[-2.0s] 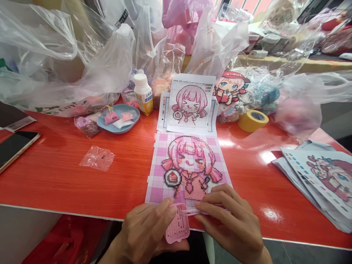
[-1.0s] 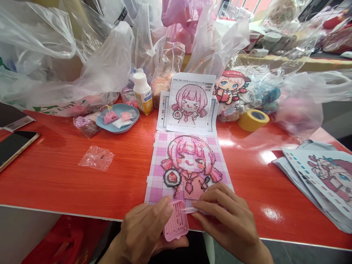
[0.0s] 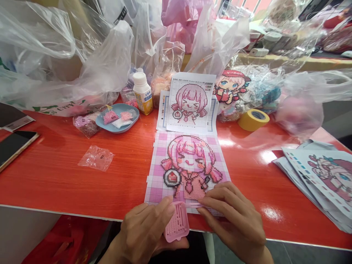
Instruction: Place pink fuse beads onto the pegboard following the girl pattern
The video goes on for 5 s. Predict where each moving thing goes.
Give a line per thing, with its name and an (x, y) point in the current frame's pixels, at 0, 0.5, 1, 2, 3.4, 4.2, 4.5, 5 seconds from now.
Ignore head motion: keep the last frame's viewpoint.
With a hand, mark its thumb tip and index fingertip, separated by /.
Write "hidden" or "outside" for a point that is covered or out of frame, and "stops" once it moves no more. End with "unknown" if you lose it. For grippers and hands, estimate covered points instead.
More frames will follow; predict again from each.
pink tweezers: (200, 205) (196, 197) (196, 196) (198, 209) (196, 198) (196, 198) (195, 209) (191, 207)
left hand: (185, 241)/(174, 205) (185, 249)/(175, 217) (185, 248)/(177, 216) (185, 242)/(174, 209) (185, 252)/(175, 215) (186, 245)/(175, 213) (184, 244)/(176, 206) (185, 243)/(176, 205)
right hand: (202, 203)/(201, 203) (199, 196)/(195, 194) (198, 197)/(195, 194) (199, 206)/(199, 206) (197, 197)/(196, 197) (198, 197)/(196, 196) (196, 206)/(196, 206) (195, 206)/(192, 205)

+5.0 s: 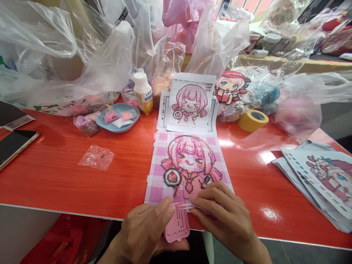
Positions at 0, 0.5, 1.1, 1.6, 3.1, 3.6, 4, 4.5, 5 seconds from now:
pink tweezers: (191, 206) (199, 199) (196, 198) (196, 198) (196, 197) (196, 197) (196, 197) (192, 207) (191, 207)
left hand: (185, 242)/(176, 204) (186, 244)/(177, 208) (186, 246)/(174, 215) (186, 245)/(175, 213) (185, 244)/(175, 207) stops
right hand: (195, 205)/(192, 204) (201, 198)/(199, 198) (197, 197)/(195, 196) (196, 197)/(195, 196) (198, 197)/(195, 195) (198, 197)/(195, 195) (199, 197)/(195, 195) (197, 207)/(193, 203) (196, 205)/(191, 203)

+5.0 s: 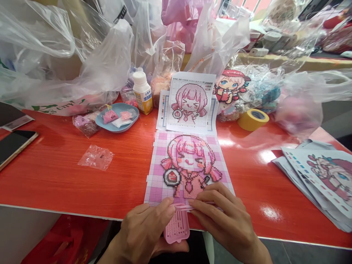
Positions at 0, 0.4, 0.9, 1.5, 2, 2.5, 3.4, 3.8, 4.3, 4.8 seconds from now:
pink tweezers: (190, 207) (197, 197) (197, 196) (196, 196) (195, 208) (190, 207) (197, 194) stops
right hand: (196, 205)/(190, 203) (201, 196)/(197, 195) (199, 195)/(195, 192) (198, 196)/(195, 192) (197, 206)/(196, 203) (195, 205)/(189, 203) (201, 194)/(197, 190) stops

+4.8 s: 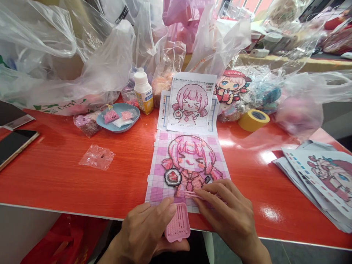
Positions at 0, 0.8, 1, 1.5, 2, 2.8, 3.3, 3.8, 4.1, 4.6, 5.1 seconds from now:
pink tweezers: (197, 194) (191, 207) (191, 207) (200, 197) (198, 193) (197, 193) (198, 208) (196, 212) (196, 213) (201, 205) (198, 197)
right hand: (200, 195)/(196, 191) (196, 207)/(190, 204) (196, 207)/(190, 204) (203, 196)/(199, 195) (201, 194)/(197, 191) (200, 193)/(195, 190) (198, 205)/(200, 204) (195, 212)/(195, 209) (194, 213)/(195, 211) (201, 203)/(203, 204) (199, 196)/(198, 196)

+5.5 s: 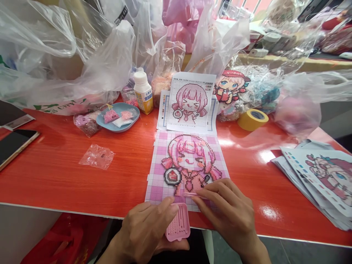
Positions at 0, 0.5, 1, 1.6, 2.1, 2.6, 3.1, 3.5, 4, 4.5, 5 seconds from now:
pink tweezers: (197, 195) (197, 195) (195, 207) (192, 207) (200, 200) (197, 194) (197, 194) (197, 193) (196, 194) (197, 194) (193, 209)
right hand: (197, 194)/(197, 194) (197, 194)/(196, 193) (196, 207)/(195, 205) (195, 208)/(193, 206) (201, 198)/(200, 199) (199, 193)/(198, 192) (198, 194)/(196, 192) (199, 193)/(196, 191) (199, 194)/(196, 192) (201, 194)/(198, 193) (195, 209)/(193, 206)

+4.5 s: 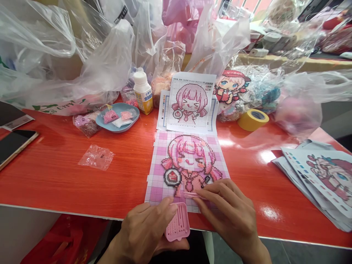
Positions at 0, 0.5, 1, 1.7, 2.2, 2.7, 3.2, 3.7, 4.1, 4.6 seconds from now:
pink tweezers: (197, 195) (193, 211) (193, 208) (197, 193) (196, 193) (198, 196) (193, 209) (191, 208) (199, 197) (198, 192)
right hand: (201, 195)/(198, 194) (196, 211)/(193, 207) (196, 207)/(195, 206) (200, 193)/(199, 193) (198, 194)/(197, 192) (201, 195)/(198, 193) (196, 209)/(192, 204) (197, 208)/(191, 205) (204, 197)/(199, 196) (201, 193)/(198, 192)

